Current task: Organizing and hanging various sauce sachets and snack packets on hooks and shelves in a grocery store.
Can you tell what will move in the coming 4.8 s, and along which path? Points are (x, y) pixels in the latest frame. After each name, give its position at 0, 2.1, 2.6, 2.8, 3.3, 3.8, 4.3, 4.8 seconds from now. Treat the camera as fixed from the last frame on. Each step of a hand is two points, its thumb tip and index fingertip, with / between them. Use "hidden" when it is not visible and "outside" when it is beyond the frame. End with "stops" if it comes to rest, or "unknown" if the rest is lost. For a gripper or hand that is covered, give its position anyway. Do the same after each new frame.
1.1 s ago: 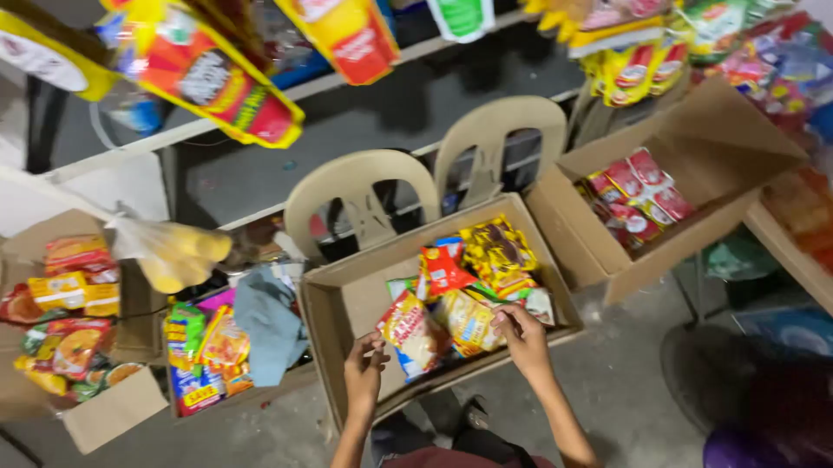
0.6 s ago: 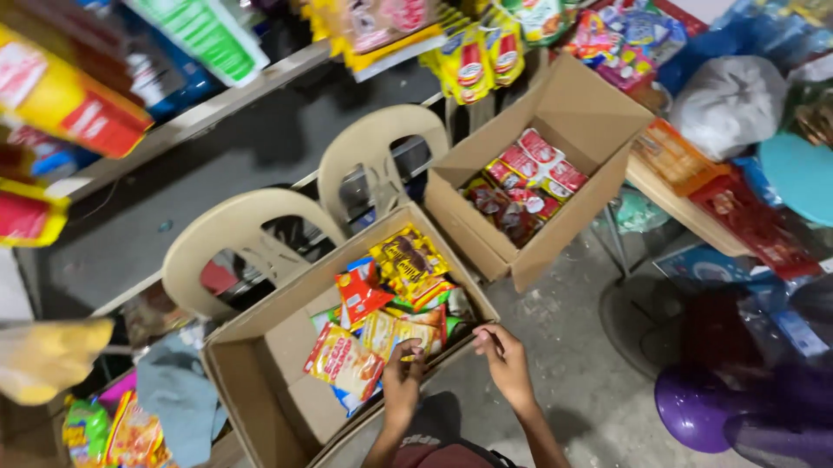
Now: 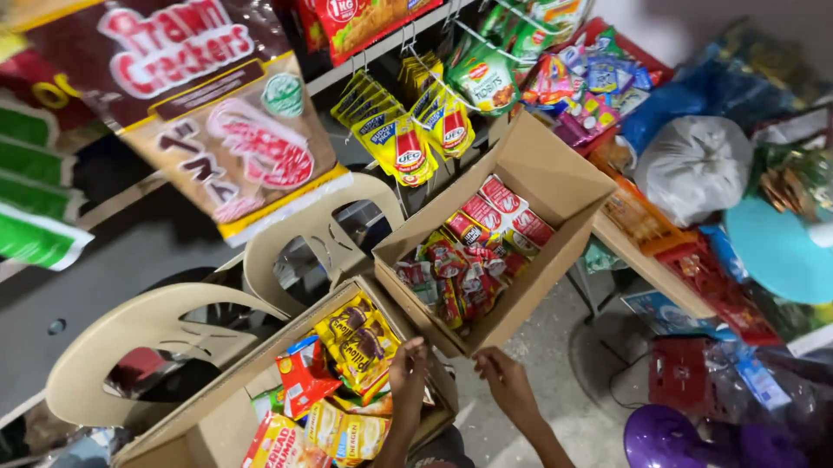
yellow and silver Patis pouch: hidden hidden hidden (502, 210) (469, 251) (457, 277) stops
left hand: (423, 351)/(422, 343) (496, 269)/(490, 257) (457, 284)/(454, 279) (457, 282)/(453, 277) (480, 254)/(466, 251) (466, 273)/(467, 276) (463, 281)/(464, 285) (464, 280)/(467, 286)
right hand: (481, 357)/(476, 357) (503, 245)/(499, 247) (520, 234)/(522, 233) (518, 224)/(517, 228) (471, 242)/(470, 245) (501, 276)/(494, 281) (519, 222)/(518, 223) (509, 257)/(504, 258)

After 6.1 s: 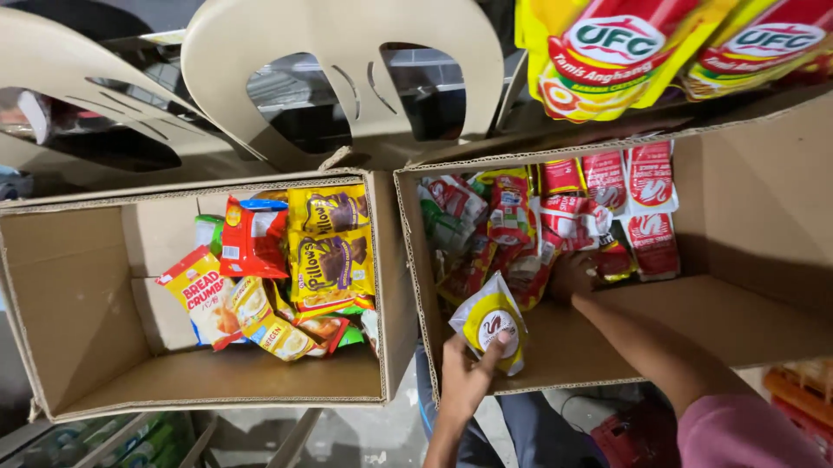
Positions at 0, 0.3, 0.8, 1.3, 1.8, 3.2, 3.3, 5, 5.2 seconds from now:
yellow and silver Patis pouch: (493, 328) (498, 334) (487, 370) (494, 407) outside outside outside outside outside
yellow and silver Patis pouch: hidden hidden (641, 292) outside outside outside outside outside outside
left hand: (508, 334)/(504, 329) (510, 343)/(506, 334) (496, 378)/(472, 341) (535, 463)/(515, 394) outside outside outside outside outside
right hand: (560, 263)/(574, 251) (576, 256)/(582, 254) (639, 292)/(645, 281) (687, 423)/(653, 389) outside outside outside outside outside

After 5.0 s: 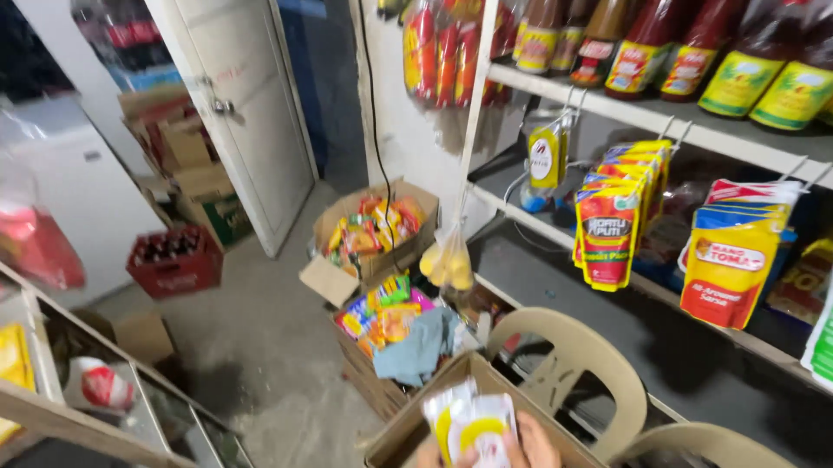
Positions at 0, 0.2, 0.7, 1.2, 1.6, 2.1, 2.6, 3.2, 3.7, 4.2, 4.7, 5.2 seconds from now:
yellow and silver Patis pouch: (449, 413) (450, 348) (432, 210) (415, 176) (421, 179) (425, 196) (427, 194) (433, 190) (450, 166) (459, 173) (503, 173) (476, 128)
yellow and silver Patis pouch: (487, 439) (486, 384) (453, 210) (439, 172) (444, 172) (481, 174) (491, 159) (455, 118) (455, 118) (455, 118) hidden hidden
yellow and silver Patis pouch: hidden hidden hidden hidden hidden hidden hidden (483, 281) (501, 245) (502, 256) (486, 261) (507, 272)
left hand: (461, 463)/(463, 443) (476, 384)/(480, 374) (466, 251)/(478, 260) (463, 218)/(478, 227) (466, 219)/(480, 229) (455, 223)/(468, 233) (458, 225)/(473, 237) (468, 239)/(482, 250) (476, 210)/(496, 222) (477, 214)/(498, 226) (467, 224)/(478, 218) (479, 231)/(489, 208)
right hand: (508, 435)/(514, 418) (513, 373)/(505, 374) (508, 204)/(533, 193) (506, 178)/(516, 162) (509, 177)/(518, 163) (534, 177)/(544, 164) (546, 171)/(550, 147) (492, 198)/(491, 205) (525, 159)/(522, 174) (529, 165)/(527, 181) (557, 159)/(557, 174) (525, 199)/(520, 202)

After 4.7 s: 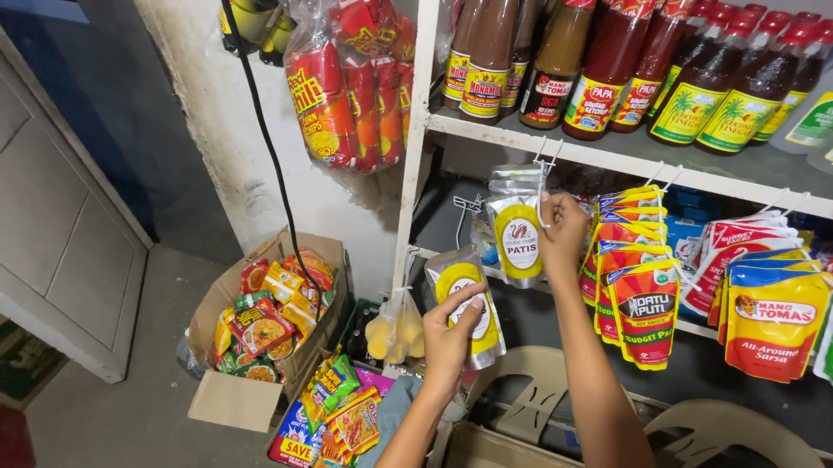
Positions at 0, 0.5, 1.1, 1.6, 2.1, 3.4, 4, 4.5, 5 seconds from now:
yellow and silver Patis pouch: (519, 239) (528, 217) (528, 217) (528, 217) hidden hidden hidden hidden hidden
yellow and silver Patis pouch: (466, 309) (501, 322) (534, 294) (537, 289) (523, 268) (496, 187) hidden hidden hidden
left hand: (479, 302)/(483, 288) (516, 322)/(509, 283) (543, 240)/(539, 240) (539, 231)/(537, 231) (521, 251)/(498, 219) outside outside outside outside
right hand: (542, 196)/(541, 211) (548, 265)/(537, 266) (556, 247)/(550, 251) (561, 234)/(550, 243) (554, 222)/(546, 234) outside outside outside outside

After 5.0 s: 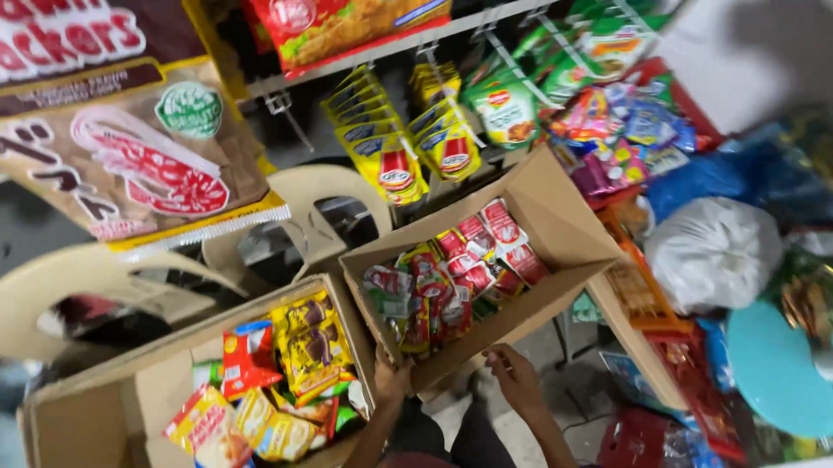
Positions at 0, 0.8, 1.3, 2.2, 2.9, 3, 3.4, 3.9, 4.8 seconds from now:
yellow and silver Patis pouch: hidden hidden hidden (485, 289) (481, 380) (480, 387) (473, 393) (460, 405) (449, 423)
left hand: (411, 358)/(378, 337) (386, 373)/(374, 344) (393, 380)/(371, 353) (464, 349)/(460, 340) (481, 377)/(479, 365) (481, 384)/(481, 375) (472, 391)/(470, 382) (458, 400)/(453, 391) (443, 419)/(396, 444)
right hand: (492, 352)/(486, 353) (492, 301)/(491, 302) (496, 313)/(498, 312) (501, 298)/(506, 299) (468, 332)/(461, 342) (434, 320)/(431, 323) (409, 343)/(400, 347) (408, 347)/(411, 341) (436, 311)/(436, 311)

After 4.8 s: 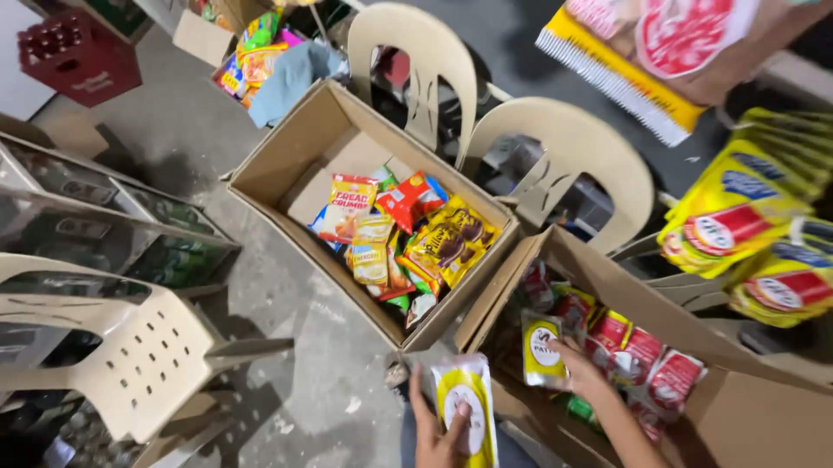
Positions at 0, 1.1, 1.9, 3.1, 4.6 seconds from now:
yellow and silver Patis pouch: (463, 413) (257, 297) (159, 70) outside outside
yellow and silver Patis pouch: (544, 348) (212, 359) (154, 95) outside outside
left hand: (465, 405)/(419, 363) (274, 334)/(274, 311) (166, 84)/(174, 75) outside outside
right hand: (548, 342)/(547, 342) (306, 298)/(302, 299) (247, 106)/(246, 111) outside outside

